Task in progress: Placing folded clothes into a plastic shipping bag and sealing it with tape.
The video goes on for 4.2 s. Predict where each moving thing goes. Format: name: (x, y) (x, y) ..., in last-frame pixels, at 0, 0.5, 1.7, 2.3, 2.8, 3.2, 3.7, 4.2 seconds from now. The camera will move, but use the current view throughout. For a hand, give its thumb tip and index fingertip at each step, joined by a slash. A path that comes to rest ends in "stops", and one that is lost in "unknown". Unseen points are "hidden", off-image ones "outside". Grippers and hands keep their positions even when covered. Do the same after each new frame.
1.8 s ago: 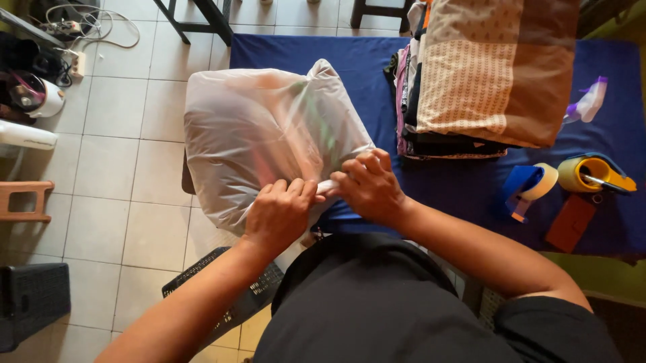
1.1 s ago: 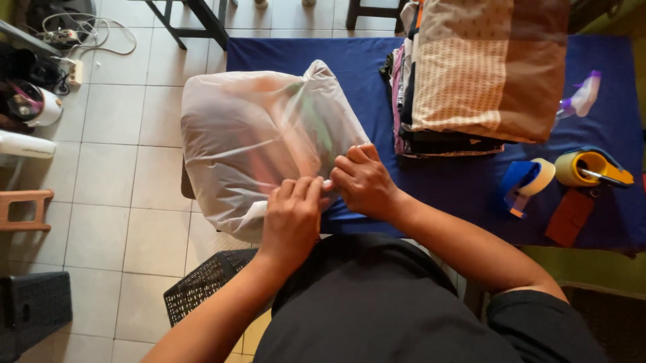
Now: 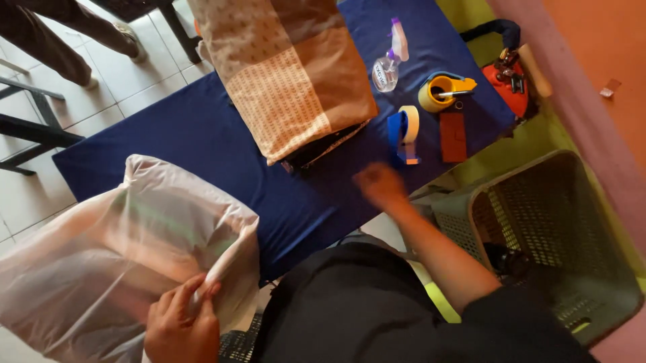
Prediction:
translucent white plastic bag of clothes: (126, 267) (147, 259) (125, 258) (117, 267) (127, 265) (128, 271) stops
right hand: (359, 175)/(367, 177) (412, 155)/(411, 161) (394, 197)/(398, 203) (239, 245)/(235, 231) (241, 245)/(225, 233) (238, 253)/(223, 230) (234, 229)/(233, 230) (224, 235)/(208, 208)

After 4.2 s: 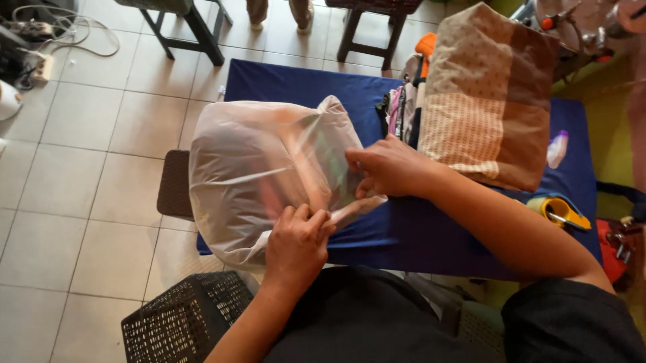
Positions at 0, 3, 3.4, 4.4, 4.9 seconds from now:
translucent white plastic bag of clothes: (278, 176) hidden (314, 168) (330, 193) (330, 193)
blue and yellow packing tape dispenser: (557, 213) (596, 195) (633, 219) (474, 282) (453, 288)
right hand: (358, 197)/(360, 169) (610, 206)/(599, 207) outside/(626, 213) (505, 311)/(457, 235) (490, 302)/(445, 242)

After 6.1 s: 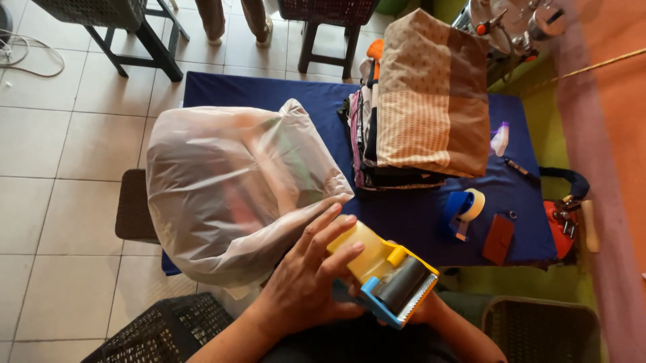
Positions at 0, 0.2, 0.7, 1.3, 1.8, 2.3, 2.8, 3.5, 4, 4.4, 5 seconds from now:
blue and yellow packing tape dispenser: (384, 274) (376, 262) (364, 249) (353, 242) (347, 234) (349, 231) (327, 214) (294, 99) (296, 118) (300, 150) (306, 144)
left hand: (367, 309)/(359, 245) (363, 325)/(340, 228) (365, 278)/(354, 248) (343, 256)/(332, 251) (338, 240)/(327, 239) (322, 215)/(315, 214) (203, 72)/(190, 71) (235, 73)/(227, 85) (240, 100)/(229, 107) (248, 124)/(238, 132) (246, 138)/(239, 118)
right hand: (379, 325)/(359, 283) (384, 289)/(381, 244) (362, 277)/(368, 249) (361, 269)/(366, 242) (347, 272)/(355, 239) (350, 270)/(356, 232) (327, 252)/(337, 232) (295, 51)/(312, 56) (301, 71)/(312, 75) (310, 108)/(318, 110) (322, 107)/(328, 109)

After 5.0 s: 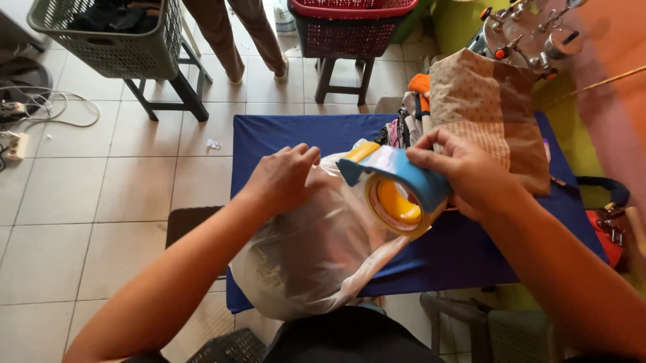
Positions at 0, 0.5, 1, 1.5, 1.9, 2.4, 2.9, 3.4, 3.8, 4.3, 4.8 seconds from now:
translucent white plastic bag of clothes: (313, 237) (316, 239) (310, 245) (322, 248) (323, 248) (318, 246) (325, 232) (333, 222) (341, 218) (342, 211) (344, 208)
blue and yellow packing tape dispenser: (396, 188) (386, 178) (389, 231) (395, 270) (393, 274) (398, 270) (418, 319) (422, 318) (411, 315) (418, 312) (413, 314)
left hand: (326, 183)/(316, 164) (308, 165)/(318, 149) (303, 192)/(319, 173) (304, 214)/(337, 191) (296, 206)/(306, 187) (332, 249)/(339, 195) (322, 219)/(337, 184) (349, 261)/(378, 222) (381, 284)/(375, 221) (366, 267)/(379, 227) (366, 266)/(382, 227)
right hand: (414, 153)/(415, 153) (398, 144)/(403, 140) (414, 215)/(418, 208) (425, 266)/(428, 260) (425, 272)/(428, 265) (430, 269)/(433, 263) (450, 323)/(452, 314) (460, 332)/(463, 317) (443, 321)/(444, 312) (455, 319)/(453, 308) (444, 324)/(445, 312)

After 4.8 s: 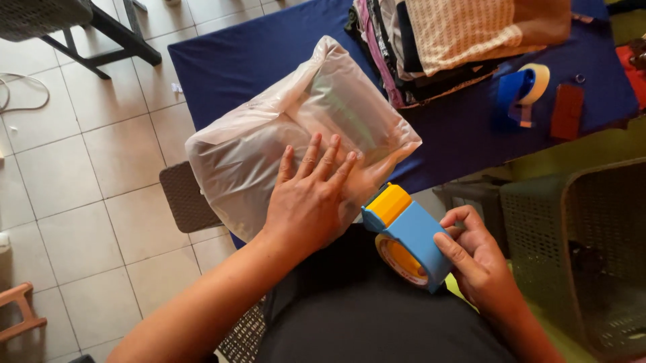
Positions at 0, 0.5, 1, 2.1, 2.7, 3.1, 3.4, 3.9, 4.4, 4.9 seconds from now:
translucent white plastic bag of clothes: (299, 143) (290, 142) (288, 158) (308, 176) (319, 183) (311, 163) (316, 166) (316, 166) (312, 164) (341, 186)
blue and yellow packing tape dispenser: (408, 236) (407, 242) (416, 260) (419, 224) (486, 228) (487, 263) (483, 268) (483, 258) (474, 252) (476, 229)
left hand: (345, 200)/(353, 152) (338, 200)/(351, 152) (345, 201)/(353, 153) (351, 219)/(373, 188) (351, 212)/(368, 172) (350, 220)/(360, 185) (394, 238)/(399, 210) (410, 187)/(415, 158) (377, 196)/(350, 149) (401, 255)/(377, 234)
right hand: (442, 239)/(443, 225) (432, 252)/(435, 231) (433, 267)/(428, 245) (401, 207)/(401, 196) (474, 210)/(479, 208) (487, 244)/(491, 247) (477, 251)/(482, 252) (480, 244)/(483, 252) (476, 238)/(480, 249) (479, 210)/(476, 209)

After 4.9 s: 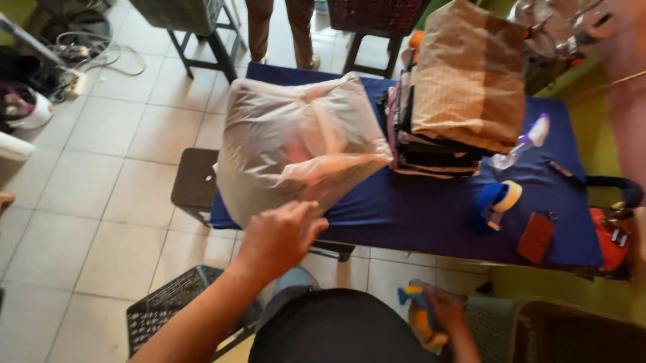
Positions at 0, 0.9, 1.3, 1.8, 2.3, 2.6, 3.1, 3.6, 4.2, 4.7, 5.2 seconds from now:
translucent white plastic bag of clothes: (300, 146) (306, 174) (288, 172) (261, 166) (169, 58) stops
blue and yellow packing tape dispenser: (422, 313) (404, 77) (350, 56) (376, 145) (355, 166) (332, 158) (305, 150) (298, 153) (311, 182) (312, 145) (308, 139)
left hand: (321, 224)/(311, 202) (215, 214)/(223, 232) (210, 225)/(231, 230) (188, 138)/(222, 156) (171, 79)/(173, 81) (246, 98)/(251, 85) (259, 122)/(275, 87) (266, 119)/(259, 111) (257, 99)/(249, 95) (277, 68)/(270, 71) (274, 79)/(267, 78)
right hand: (430, 294)/(429, 294) (402, 103)/(400, 94) (352, 65)/(350, 61) (364, 159)/(365, 154) (358, 189)/(354, 184) (335, 187)/(332, 185) (315, 206)/(314, 206) (315, 208)/(303, 202) (326, 209)/(320, 201) (328, 150)/(329, 134) (322, 127)/(318, 123)

